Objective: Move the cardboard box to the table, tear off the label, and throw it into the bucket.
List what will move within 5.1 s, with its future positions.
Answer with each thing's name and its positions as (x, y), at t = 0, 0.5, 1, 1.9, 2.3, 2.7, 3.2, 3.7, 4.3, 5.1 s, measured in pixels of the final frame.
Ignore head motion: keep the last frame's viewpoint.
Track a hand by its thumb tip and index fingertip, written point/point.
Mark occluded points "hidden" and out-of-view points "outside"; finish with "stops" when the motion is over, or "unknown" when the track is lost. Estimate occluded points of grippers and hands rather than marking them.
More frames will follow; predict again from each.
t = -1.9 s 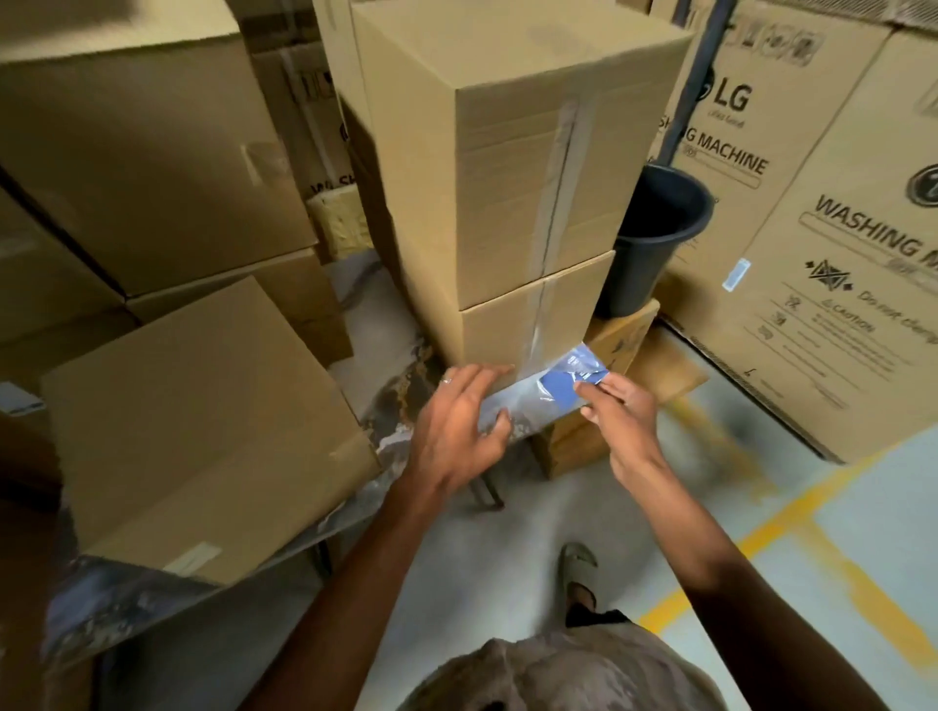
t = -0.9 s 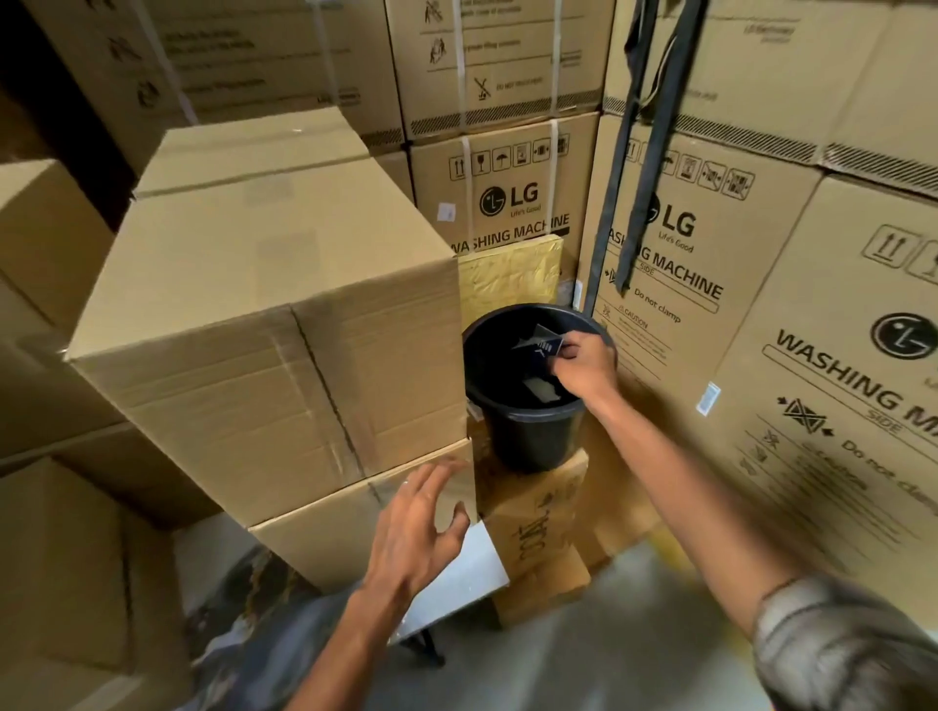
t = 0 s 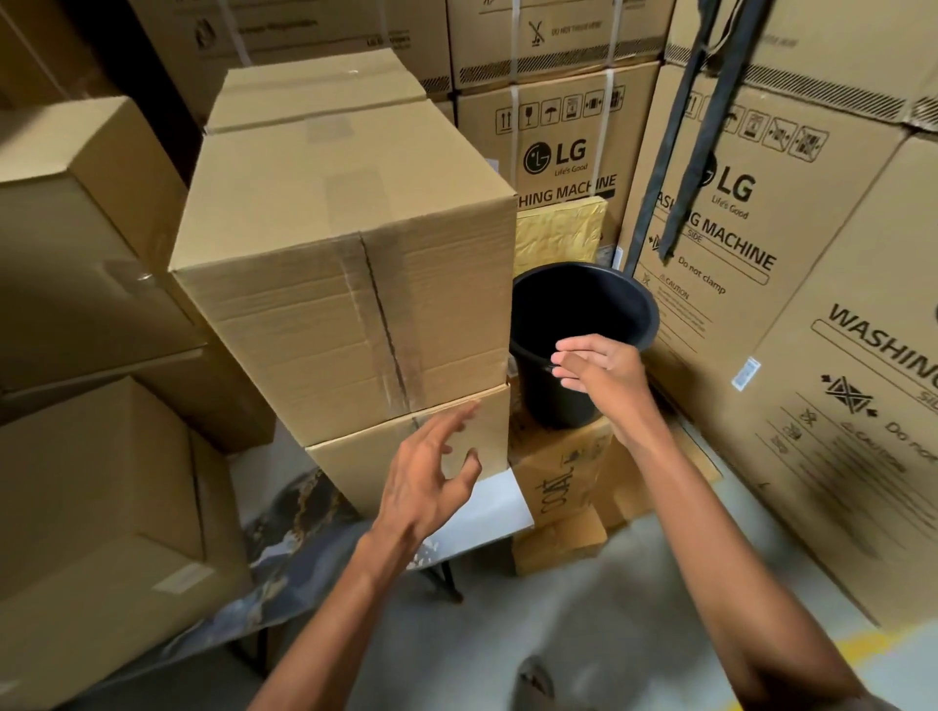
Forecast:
cardboard box with small tape tabs: (110, 528) (110, 528) (110, 528) (177, 501) (228, 483) (221, 487) (202, 499) (108, 415) stops
left hand: (472, 456)/(478, 403) (299, 553)/(307, 491) outside (4, 657)/outside (73, 650)/(50, 581) (95, 634)/(48, 563) (86, 639)/(51, 563) outside outside outside
right hand: (566, 356)/(560, 345) (354, 502)/(348, 496) (11, 622)/(64, 544) (77, 645)/(135, 549) (152, 599)/(221, 515) (168, 587)/(222, 507) (185, 577)/(215, 514) (85, 559)/(109, 507) outside outside

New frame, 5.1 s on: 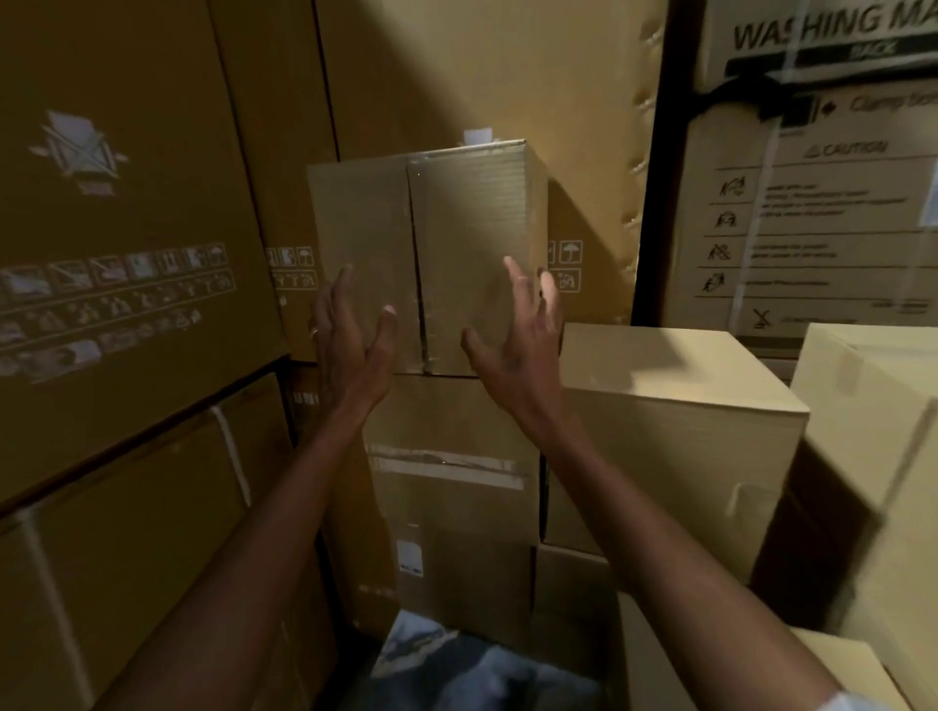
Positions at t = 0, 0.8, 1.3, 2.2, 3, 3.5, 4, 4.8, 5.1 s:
cardboard box with taped center seam: (428, 261) (415, 264) (382, 280) (260, 515) outside outside outside outside outside
left hand: (388, 305)/(347, 264) (389, 320)/(318, 257) (356, 351)/(263, 288) (228, 667)/outside outside outside outside/(307, 660) outside/(336, 695) outside
right hand: (464, 330)/(510, 258) (459, 333)/(491, 251) (437, 363)/(489, 283) (392, 687)/(504, 576) outside outside outside outside outside

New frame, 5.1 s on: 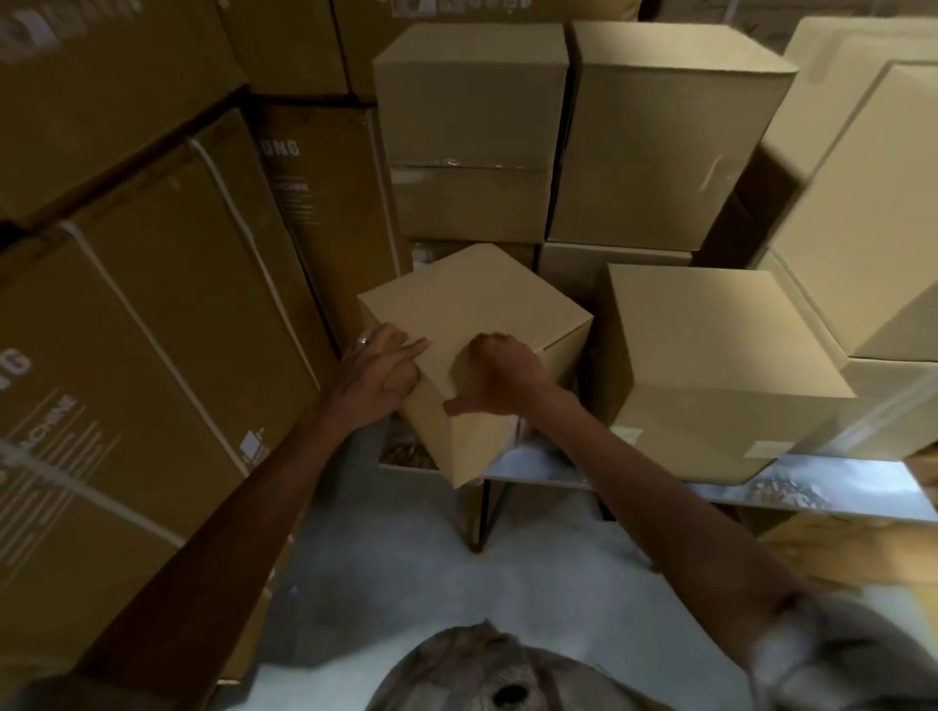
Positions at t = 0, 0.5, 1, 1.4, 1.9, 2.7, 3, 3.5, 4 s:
cardboard box with taped center seam: (473, 352) (464, 350) (465, 349) (463, 352) (471, 348) (464, 352) (480, 349) (454, 344) (457, 348)
left hand: (412, 382)/(426, 339) (436, 359)/(428, 324) (414, 400)/(409, 347) (396, 366)/(413, 349) (366, 374)/(401, 318) (391, 382)/(412, 333) (410, 401)/(425, 340) (469, 448)/(463, 378) (461, 430)/(415, 392)
right hand: (444, 409)/(475, 357) (513, 396)/(501, 336) (505, 379)/(475, 345) (493, 378)/(485, 342) (373, 381)/(419, 332) (535, 393)/(492, 338) (521, 388)/(504, 332) (550, 349)/(511, 318) (538, 345)/(541, 316)

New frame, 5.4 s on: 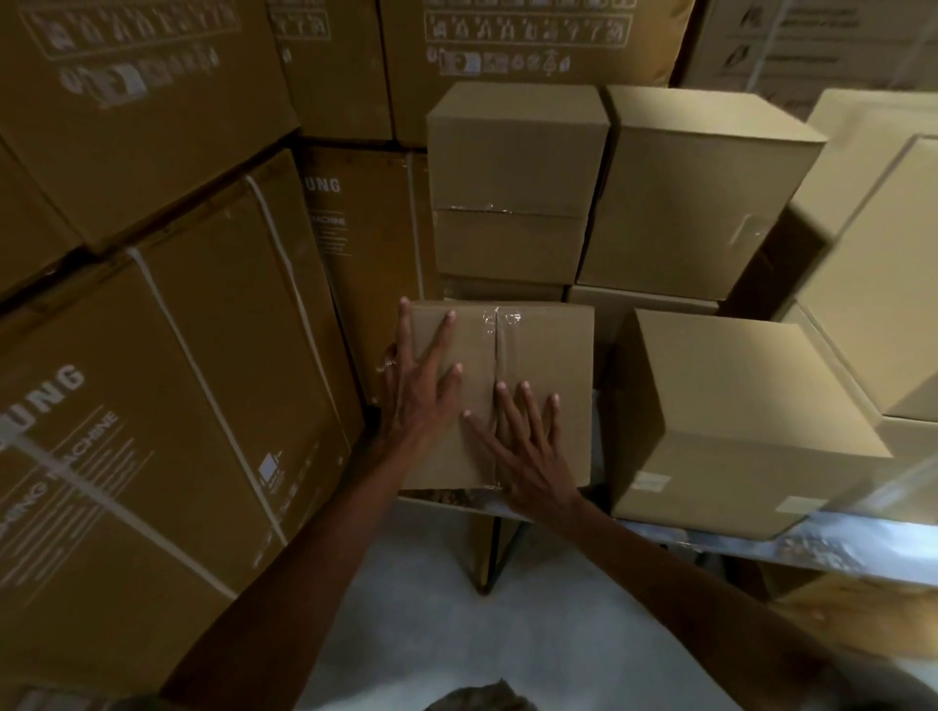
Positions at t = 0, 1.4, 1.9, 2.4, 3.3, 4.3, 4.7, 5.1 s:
white barcode label: hidden (572, 430) (572, 430) (572, 430) (570, 414) (560, 415) stops
left hand: (461, 363)/(447, 311) (497, 403)/(479, 357) (488, 344)/(492, 325) (508, 348)/(516, 299) (507, 347)/(518, 297) (506, 348)/(522, 299) stops
right hand: (475, 498)/(475, 407) (551, 377)/(573, 357) (556, 358)/(578, 329) (550, 382)/(611, 345) (562, 405)/(612, 381) (583, 388)/(581, 391) (585, 392)/(583, 396) (583, 396)/(579, 401)

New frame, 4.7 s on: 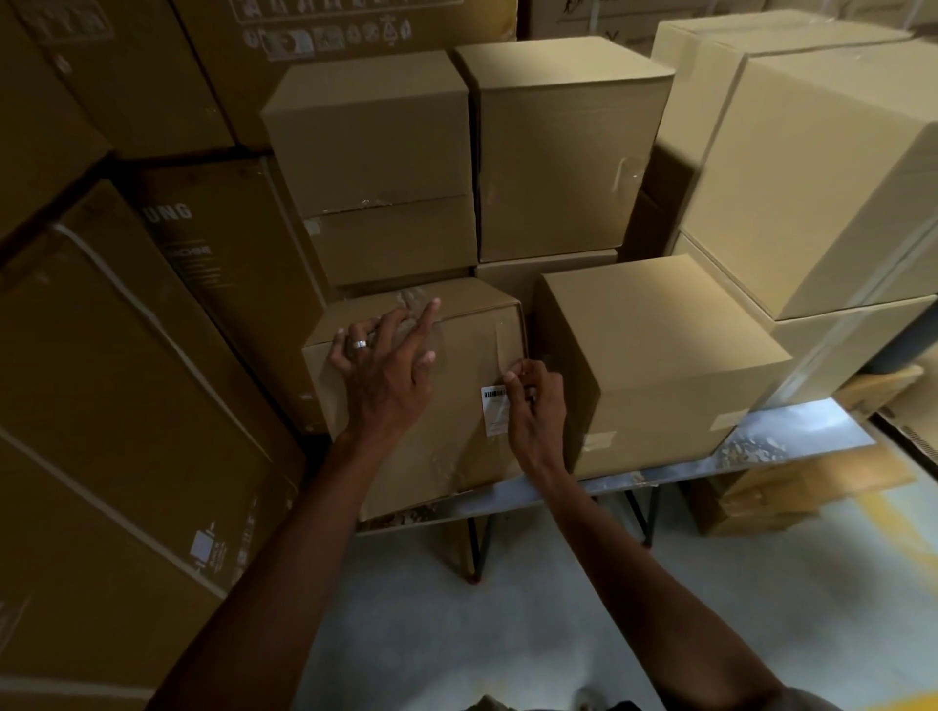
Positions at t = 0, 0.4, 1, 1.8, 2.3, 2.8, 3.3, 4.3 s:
cardboard box with taped center seam: (421, 393) (420, 395) (422, 393) (424, 397) (430, 395) (402, 373) (443, 365) (443, 365)
white barcode label: (497, 409) (498, 409) (512, 420) (547, 476) (550, 514) (584, 534) (587, 522) outside
left hand: (427, 347)/(426, 302) (426, 351)/(426, 303) (431, 357)/(431, 311) (431, 366)/(434, 325) (437, 378)/(438, 342) (413, 427)/(417, 374) (547, 452)/(543, 416) (937, 477)/(919, 469)
right hand: (515, 375)/(515, 380) (514, 381)/(512, 386) (522, 418)/(531, 394) (543, 481)/(576, 422) (558, 525)/(570, 462) (589, 539)/(598, 488) (606, 526)/(627, 477) outside

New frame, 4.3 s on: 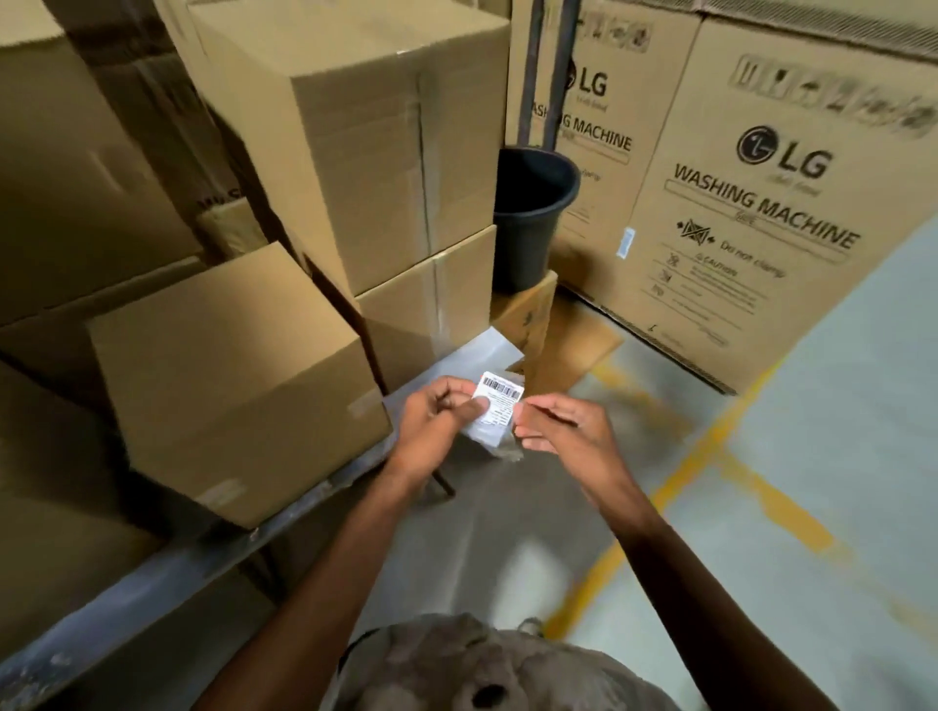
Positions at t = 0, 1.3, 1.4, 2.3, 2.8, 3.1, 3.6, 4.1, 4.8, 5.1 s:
cardboard box with taped center seam: (51, 513) (51, 513) (51, 513) (51, 513) (51, 513) (51, 513) (51, 513) (51, 513) (38, 518) outside
white barcode label: (494, 406) (555, 137) (543, 145) (555, 180) hidden hidden hidden hidden hidden hidden
left hand: (482, 407)/(476, 402) (560, 208)/(545, 189) (555, 202)/(539, 188) (540, 205)/(527, 194) (471, 259)/(461, 250) (369, 352)/(355, 339) (46, 549)/(26, 530) outside outside outside
right hand: (521, 414)/(519, 409) (572, 136)/(567, 133) (559, 144)/(552, 141) (534, 153)/(532, 151) (489, 220)/(479, 230) (393, 306)/(381, 319) (137, 454)/(121, 464) outside outside outside

